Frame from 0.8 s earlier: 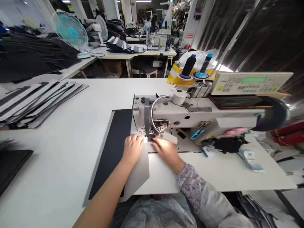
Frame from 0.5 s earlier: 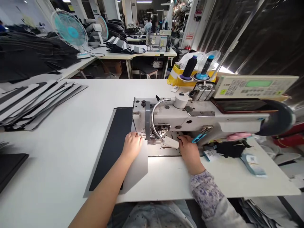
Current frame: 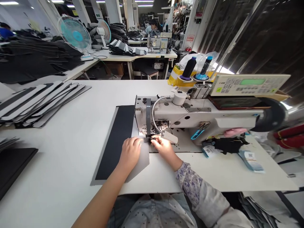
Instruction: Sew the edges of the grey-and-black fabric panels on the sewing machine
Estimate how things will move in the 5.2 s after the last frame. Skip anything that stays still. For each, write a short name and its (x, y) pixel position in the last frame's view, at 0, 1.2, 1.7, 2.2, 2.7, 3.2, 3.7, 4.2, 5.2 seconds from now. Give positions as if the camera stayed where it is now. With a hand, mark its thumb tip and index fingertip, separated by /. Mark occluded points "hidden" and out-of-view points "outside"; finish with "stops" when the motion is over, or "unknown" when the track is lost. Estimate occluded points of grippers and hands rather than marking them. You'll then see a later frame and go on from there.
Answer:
grey-and-black fabric panel with white label: (121, 143) (127, 143) (124, 144) (122, 141) (123, 140) (127, 131) (126, 124) (127, 124) (113, 149)
small black fabric tab: hidden (177, 137) (166, 144) (150, 137) (150, 137) hidden hidden hidden (133, 127)
left hand: (140, 145)/(142, 141) (165, 156)/(165, 160) (150, 146)/(158, 142) (143, 146)/(147, 141) (144, 143)/(146, 140) (141, 145)/(143, 143) (140, 137)/(141, 137) (140, 136)/(142, 136) (143, 146)/(148, 144)
right hand: (153, 140)/(151, 142) (176, 140)/(175, 141) (167, 144)/(167, 145) (150, 139)/(149, 137) (150, 140)/(150, 140) (148, 153)/(146, 151) (148, 143)/(146, 140) (148, 143)/(146, 139) (146, 151)/(149, 157)

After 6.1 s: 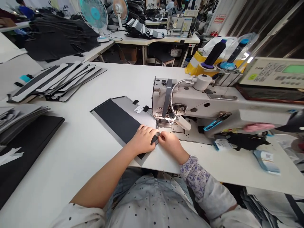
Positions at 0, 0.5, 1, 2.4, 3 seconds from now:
grey-and-black fabric panel with white label: (127, 124) (127, 119) (130, 107) (110, 135) (114, 131)
small black fabric tab: (146, 108) (146, 105) (147, 97) (128, 108) (128, 105)
left hand: (153, 142)/(158, 133) (151, 135)/(158, 133) (148, 121)/(153, 121) (152, 125)/(156, 124) (151, 125)/(155, 124)
right hand: (160, 138)/(161, 141) (157, 136)/(158, 138) (157, 127)/(157, 124) (156, 126)/(156, 128) (153, 144)/(157, 126)

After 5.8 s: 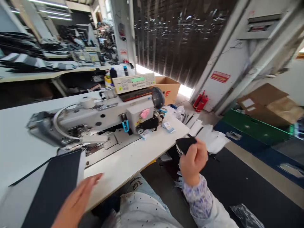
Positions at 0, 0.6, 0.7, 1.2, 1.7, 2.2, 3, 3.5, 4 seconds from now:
grey-and-black fabric panel with white label: (45, 187) outside outside outside outside outside outside outside (27, 217)
long narrow grey-and-black fabric strip: (186, 146) outside outside outside outside (70, 225) outside outside (78, 218)
left hand: (96, 182)/(106, 180) outside outside/(44, 222) (76, 160)/(79, 160) (78, 159)/(80, 159) (80, 158)/(83, 158) (75, 170)/(85, 160) (84, 170)/(84, 167) (81, 171)/(85, 162)
right hand: (186, 149)/(183, 151) (67, 210)/(63, 211) (71, 209)/(70, 209) (71, 227)/(67, 226) outside outside (84, 218)/(86, 218) (88, 198)/(89, 201) (89, 187)/(87, 191)

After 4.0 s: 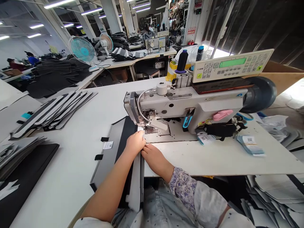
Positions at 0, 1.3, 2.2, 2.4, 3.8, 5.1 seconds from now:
grey-and-black fabric panel with white label: (115, 152) (123, 126) (129, 116) (129, 115) (111, 140) (58, 109)
small black fabric tab: (105, 139) (114, 112) (118, 102) (118, 102) hidden hidden
long narrow grey-and-black fabric strip: (136, 171) (140, 132) (138, 127) (138, 127) hidden hidden
left hand: (141, 140)/(143, 134) (137, 143)/(143, 139) (136, 136)/(143, 131) (137, 136)/(142, 130) (66, 168)/(74, 160) (31, 170)/(40, 166)
right hand: (144, 154)/(143, 157) (146, 149)/(143, 150) (147, 142)/(143, 142) (147, 142)/(143, 142) (146, 148)/(145, 146) (145, 160)/(144, 153)

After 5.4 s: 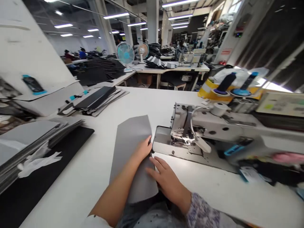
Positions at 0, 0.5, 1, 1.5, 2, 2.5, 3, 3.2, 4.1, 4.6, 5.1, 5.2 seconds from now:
plain grey fabric panel: (133, 155) (155, 135) (154, 135) (155, 131) (159, 119) (159, 117) (159, 117) (159, 118) (135, 154) (136, 152) (141, 156) (141, 158)
black rectangular fabric panel: (47, 171) (47, 171) (47, 171) (47, 171) (47, 171) (47, 171) (47, 171) (47, 171) (47, 171) (47, 171) (47, 171) (39, 184)
left hand: (151, 143)/(151, 137) (164, 170)/(164, 168) (166, 165)/(165, 168) (164, 161)/(169, 160) (169, 143)/(172, 144) (169, 140)/(171, 140) (169, 140)/(172, 140) (164, 135)/(164, 134) (172, 149)/(175, 144) (171, 147)/(175, 143) (113, 137)/(108, 131) (91, 141)/(81, 137)
right hand: (156, 176)/(148, 170) (172, 163)/(166, 158) (172, 167)/(173, 171) (175, 164)/(173, 164) (176, 148)/(174, 145) (176, 146)/(174, 142) (176, 146)/(174, 141) (176, 145)/(174, 142) (175, 149)/(176, 154) (174, 148)/(177, 153) (173, 151)/(179, 157) (173, 151)/(180, 158)

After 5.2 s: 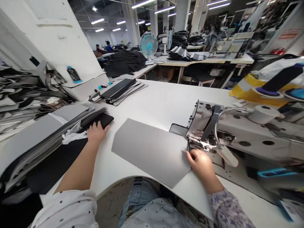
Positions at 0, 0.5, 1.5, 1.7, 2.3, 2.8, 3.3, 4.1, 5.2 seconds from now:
plain grey fabric panel: (151, 151) (149, 149) (147, 150) (148, 151) (151, 152) (145, 145) (148, 140) (152, 127) (142, 156)
black rectangular fabric panel: (71, 152) (67, 153) (150, 136) (150, 140) (154, 141) (155, 134) (159, 129) (164, 116) (146, 146)
left hand: (110, 126)/(103, 121) (90, 129)/(92, 123) (180, 161)/(185, 146) (158, 135)/(159, 132) (125, 128)/(122, 126) (183, 153)/(187, 145) (182, 145)/(193, 143) (182, 134)/(184, 136) (184, 145)/(188, 142)
right hand: (186, 152)/(192, 160) (186, 153)/(192, 160) (182, 153)/(186, 160) (164, 173)/(165, 173) (163, 174)/(160, 173) (192, 151)/(188, 149) (192, 148)/(188, 147) (193, 145)/(189, 142) (187, 149)/(186, 147)

